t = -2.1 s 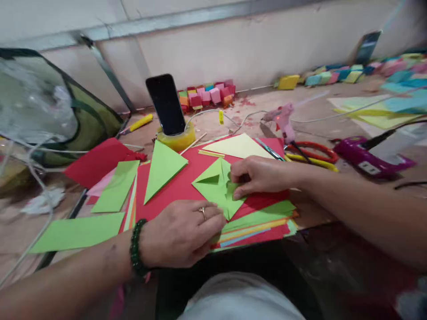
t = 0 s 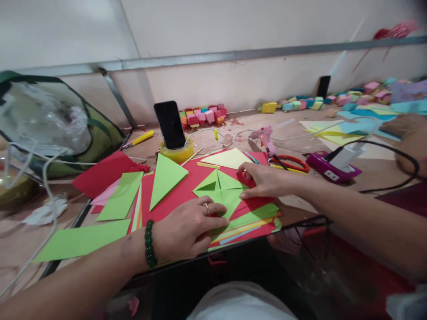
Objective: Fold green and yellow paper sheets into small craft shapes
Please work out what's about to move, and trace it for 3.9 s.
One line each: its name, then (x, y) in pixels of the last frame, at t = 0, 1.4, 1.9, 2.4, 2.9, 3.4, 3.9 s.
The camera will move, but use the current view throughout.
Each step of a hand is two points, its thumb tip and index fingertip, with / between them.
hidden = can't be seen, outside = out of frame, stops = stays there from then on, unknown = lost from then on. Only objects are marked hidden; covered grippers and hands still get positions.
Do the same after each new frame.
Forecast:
left hand: (207, 233)/(232, 228) (224, 258)/(232, 234) (162, 117)/(159, 107) (169, 129)/(168, 126) (149, 131)/(149, 130) unknown
right hand: (240, 196)/(240, 177) (257, 206)/(248, 210) (189, 106)/(182, 106) (186, 130)/(176, 128) (186, 119)/(181, 109) (184, 136)/(173, 133) (186, 132)/(172, 118)

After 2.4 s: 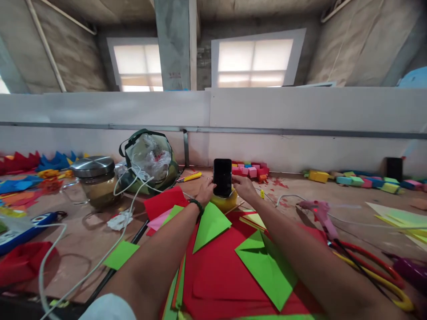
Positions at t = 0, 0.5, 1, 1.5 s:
left hand: (219, 178)/(218, 175) (203, 176)/(202, 174) unknown
right hand: (233, 183)/(225, 179) (238, 176)/(234, 166) (231, 188)/(222, 183) (234, 186)/(225, 172)

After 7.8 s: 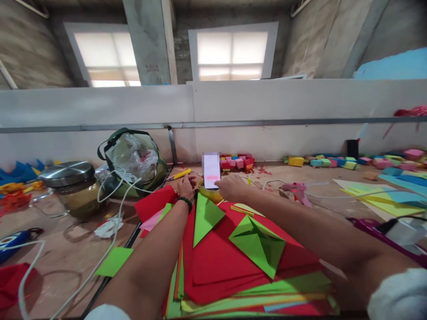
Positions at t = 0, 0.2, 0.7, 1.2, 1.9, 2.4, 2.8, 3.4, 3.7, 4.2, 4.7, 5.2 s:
green folded origami paper: (259, 244) (259, 244) (259, 244) (259, 257) (256, 255) (255, 246) (260, 256) (257, 251) (257, 251) (258, 248) (259, 251) (261, 251)
right hand: (223, 189)/(218, 186) (238, 211)/(236, 214) (281, 259)/(269, 241) (281, 279)/(264, 256) (265, 277)/(256, 253) (275, 264)/(265, 271) (289, 270)/(274, 277) (286, 274)/(270, 269) (288, 276)/(270, 267) (277, 276)/(274, 267) (282, 274)/(271, 267) (274, 266)/(272, 258)

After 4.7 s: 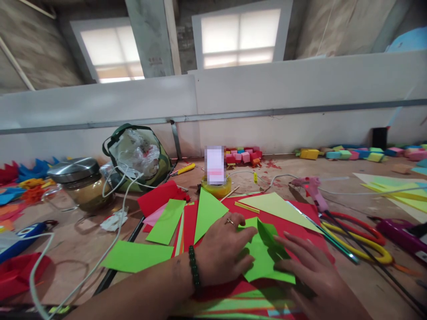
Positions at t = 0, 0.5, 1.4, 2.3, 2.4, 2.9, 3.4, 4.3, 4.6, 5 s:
green folded origami paper: (264, 251) (266, 250) (257, 247) (255, 238) (253, 237) (253, 240) (258, 239) (286, 213) (247, 184) (232, 188)
left hand: (253, 258)/(256, 236) (265, 303)/(249, 280) (256, 292)/(240, 286) (244, 285)/(253, 254) (238, 276)/(251, 256) (246, 242)/(239, 244) (250, 263)/(256, 249) (265, 251)/(262, 203) (249, 208)/(249, 196) (234, 199)/(234, 196)
right hand: (289, 277)/(277, 268) (281, 267)/(278, 259) (283, 263)/(289, 272) (276, 250)/(271, 234) (277, 250)/(273, 228) (268, 277)/(268, 252) (286, 256)/(274, 248) (315, 246)/(304, 240) (267, 205)/(260, 203) (249, 195)/(247, 187)

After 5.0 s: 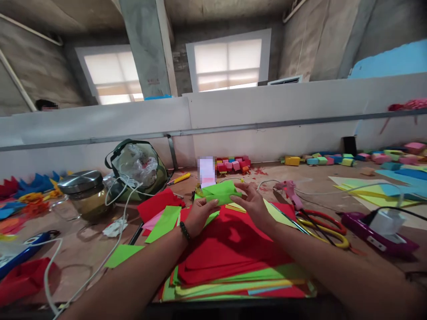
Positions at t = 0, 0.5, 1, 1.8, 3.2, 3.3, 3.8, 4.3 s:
green folded origami paper: (220, 192) (226, 196) (224, 199) (224, 202) stops
left hand: (220, 201)/(222, 199) (222, 204)/(214, 193) (222, 206)/(220, 205) (220, 205)/(219, 207) (215, 202)/(211, 202) (213, 200)/(212, 200) (217, 198)/(215, 201) (215, 198)/(216, 200)
right hand: (232, 197)/(232, 190) (232, 201)/(232, 197) (231, 202)/(230, 199) (230, 205)/(229, 204) (233, 207)/(229, 203) (233, 208)/(228, 203) (233, 211)/(227, 205) (229, 213)/(229, 210)

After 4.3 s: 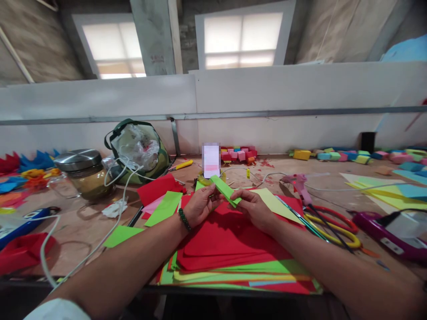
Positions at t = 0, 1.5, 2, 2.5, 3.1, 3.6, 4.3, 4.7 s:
green folded origami paper: (225, 191) (238, 204) (235, 206) (232, 208) (234, 212) (233, 212) (237, 207) (238, 207)
left hand: (219, 187)/(219, 188) (230, 212)/(236, 205) (228, 208)/(232, 212) (232, 208)/(231, 210) (232, 205)/(231, 212) (234, 205)/(228, 211) (233, 210)/(236, 208) (231, 208)/(234, 208)
right hand: (233, 202)/(233, 200) (241, 206)/(231, 196) (241, 206)/(229, 197) (240, 210)/(228, 201) (237, 210)/(228, 198) (236, 209)/(234, 208) (239, 203)/(240, 204) (239, 204)/(239, 206)

